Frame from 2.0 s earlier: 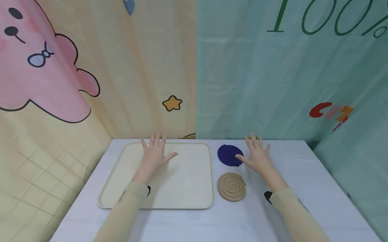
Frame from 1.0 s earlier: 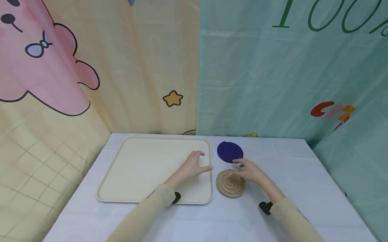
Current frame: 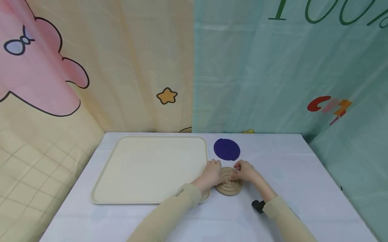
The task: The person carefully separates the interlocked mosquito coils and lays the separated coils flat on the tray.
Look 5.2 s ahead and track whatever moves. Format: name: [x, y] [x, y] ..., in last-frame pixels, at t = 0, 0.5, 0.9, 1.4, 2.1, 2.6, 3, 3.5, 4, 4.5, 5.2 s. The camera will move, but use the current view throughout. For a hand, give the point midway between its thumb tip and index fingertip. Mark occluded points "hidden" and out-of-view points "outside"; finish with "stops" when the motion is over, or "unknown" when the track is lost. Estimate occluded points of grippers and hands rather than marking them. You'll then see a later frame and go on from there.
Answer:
tan spiral mosquito coil: [227, 182] [227, 182] [227, 182] [227, 180] [217, 155] [200, 162] [194, 162] [199, 170] [194, 160] [196, 168] [198, 162]
tan spiral mosquito coil: [229, 182] [229, 182] [229, 182] [228, 180] [219, 155] [201, 162] [196, 161] [201, 170] [196, 160] [198, 168] [200, 163]
left hand: [222, 174] [222, 176] [222, 177] [223, 175] [214, 153] [198, 161] [194, 159] [200, 167] [193, 159] [197, 168] [195, 158]
right hand: [232, 174] [232, 176] [232, 177] [228, 174] [222, 156] [204, 164] [199, 166] [211, 162] [205, 167] [207, 164] [210, 158]

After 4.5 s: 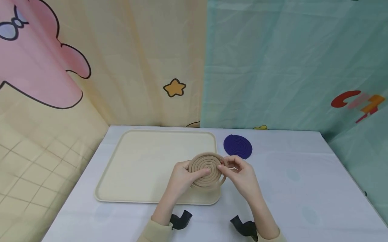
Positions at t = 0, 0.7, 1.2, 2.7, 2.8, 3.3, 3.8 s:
left hand: [207, 170] [205, 159] [205, 168] [208, 167] [207, 165] [208, 169] [206, 164]
right hand: [218, 166] [222, 159] [214, 166] [215, 167] [218, 164] [212, 171] [213, 172]

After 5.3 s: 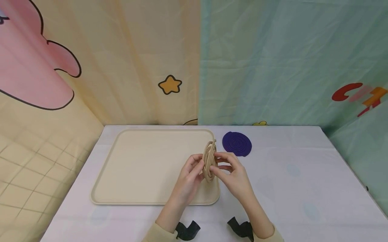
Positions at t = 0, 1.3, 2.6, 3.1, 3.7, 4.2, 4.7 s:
tan spiral mosquito coil: [207, 162] [210, 165] [189, 158] [178, 161] [164, 179] [161, 179] [160, 180]
tan spiral mosquito coil: [211, 159] [214, 164] [221, 161] [217, 166] [203, 177] [196, 180] [192, 182]
left hand: [205, 160] [208, 163] [179, 152] [165, 152] [156, 171] [150, 170] [162, 182]
right hand: [210, 162] [213, 164] [229, 147] [225, 152] [208, 166] [204, 167] [200, 169]

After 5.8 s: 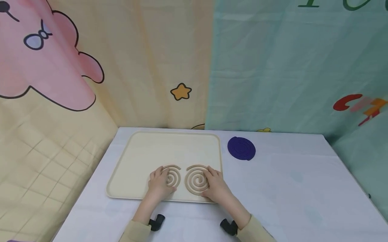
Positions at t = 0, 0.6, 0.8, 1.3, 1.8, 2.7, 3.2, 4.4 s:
purple interlocked mosquito coils: [241, 149] [241, 149] [241, 149] [241, 149] [241, 149] [242, 150] [240, 150] [218, 166]
left hand: [170, 180] [168, 177] [170, 167] [216, 150] [231, 149] [232, 150] [231, 146] [214, 161]
right hand: [201, 184] [203, 180] [214, 167] [249, 147] [253, 147] [249, 149] [244, 148] [220, 161]

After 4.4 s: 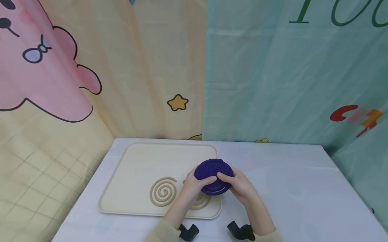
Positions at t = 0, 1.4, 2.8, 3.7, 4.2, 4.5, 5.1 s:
purple interlocked mosquito coils: [214, 177] [198, 168] [200, 172] [204, 183] [203, 174] [205, 186] [203, 173]
left hand: [211, 172] [194, 164] [198, 169] [205, 179] [200, 170] [205, 182] [200, 169]
right hand: [216, 171] [213, 173] [213, 173] [211, 176] [213, 171] [209, 179] [213, 171]

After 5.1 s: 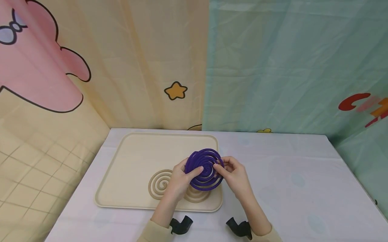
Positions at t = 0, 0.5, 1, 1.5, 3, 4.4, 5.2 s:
purple interlocked mosquito coils: [204, 169] [204, 175] [204, 179] [207, 182] [204, 168] [206, 166] [204, 171]
left hand: [201, 164] [202, 168] [203, 170] [207, 173] [194, 155] [199, 160] [199, 158]
right hand: [214, 166] [211, 170] [209, 173] [208, 174] [213, 167] [208, 164] [206, 170]

